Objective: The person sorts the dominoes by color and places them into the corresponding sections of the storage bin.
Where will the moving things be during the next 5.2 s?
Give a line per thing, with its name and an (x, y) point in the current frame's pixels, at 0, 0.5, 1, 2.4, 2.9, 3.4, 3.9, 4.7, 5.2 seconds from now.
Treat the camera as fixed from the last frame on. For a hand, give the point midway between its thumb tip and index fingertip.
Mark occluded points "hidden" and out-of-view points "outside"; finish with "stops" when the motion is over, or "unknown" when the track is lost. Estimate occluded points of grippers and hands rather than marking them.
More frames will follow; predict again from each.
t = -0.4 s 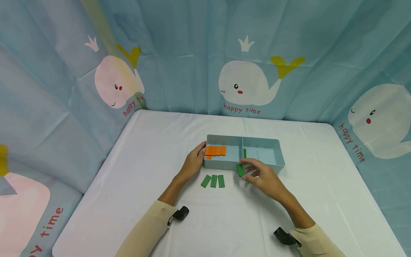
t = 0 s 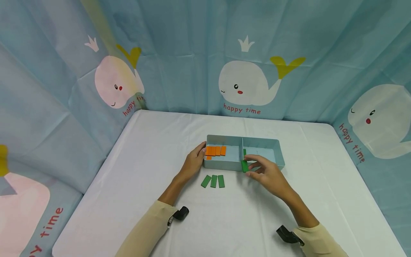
green domino: (245, 166) (249, 161) (253, 155) (253, 152) (251, 153) stops
right hand: (242, 166) (247, 161) (251, 156) (250, 150) (248, 152) stops

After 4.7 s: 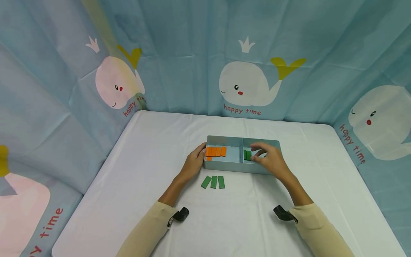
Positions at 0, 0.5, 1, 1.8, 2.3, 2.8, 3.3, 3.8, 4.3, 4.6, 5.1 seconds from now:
green domino: (222, 182) (222, 182) (222, 182) (222, 182) (222, 182) (222, 182) (221, 182) (221, 182) (222, 182) (224, 181) (229, 175)
right hand: (247, 152) (247, 153) (242, 159) (227, 175) (221, 181) (218, 183) (216, 184) (216, 184) (218, 183) (220, 182) (226, 177)

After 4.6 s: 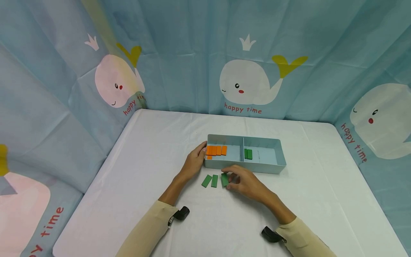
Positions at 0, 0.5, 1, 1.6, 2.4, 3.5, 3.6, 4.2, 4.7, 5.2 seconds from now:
green domino: (225, 180) (230, 175) (238, 166) (246, 160) (255, 152) (256, 150) (256, 150) (256, 153) stops
right hand: (220, 181) (226, 176) (235, 168) (244, 161) (254, 153) (254, 149) (254, 150) (253, 152) (254, 150) (252, 148)

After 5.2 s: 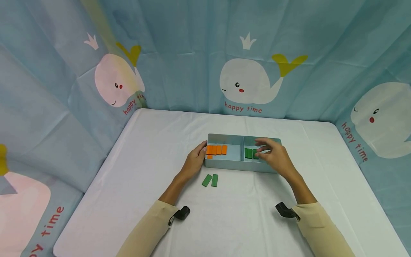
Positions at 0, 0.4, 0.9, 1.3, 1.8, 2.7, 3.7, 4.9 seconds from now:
green domino: (215, 181) (215, 181) (215, 181) (215, 181) (215, 181) (215, 181) (218, 181) (246, 164)
right hand: (252, 148) (247, 152) (237, 161) (228, 170) (218, 178) (211, 182) (214, 181) (244, 165)

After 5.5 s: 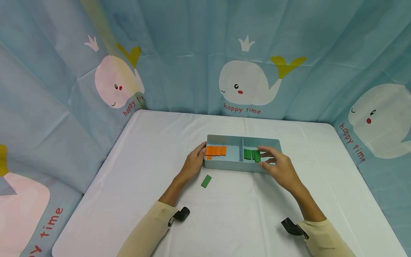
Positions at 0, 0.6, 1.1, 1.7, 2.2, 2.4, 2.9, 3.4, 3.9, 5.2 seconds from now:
right hand: (256, 157) (260, 153) (260, 150) (258, 149) (258, 150) (257, 149) (255, 148) (249, 151) (235, 160) (209, 178)

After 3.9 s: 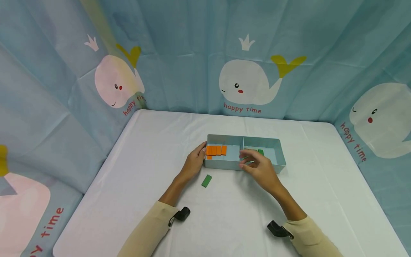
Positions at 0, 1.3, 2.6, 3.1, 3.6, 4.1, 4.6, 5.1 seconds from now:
green domino: (207, 181) (207, 181) (204, 184) (211, 183) (222, 177) (232, 170) (241, 163) (249, 157)
right hand: (236, 159) (210, 178) (199, 184) (207, 183) (218, 177) (228, 170) (239, 163) (248, 156)

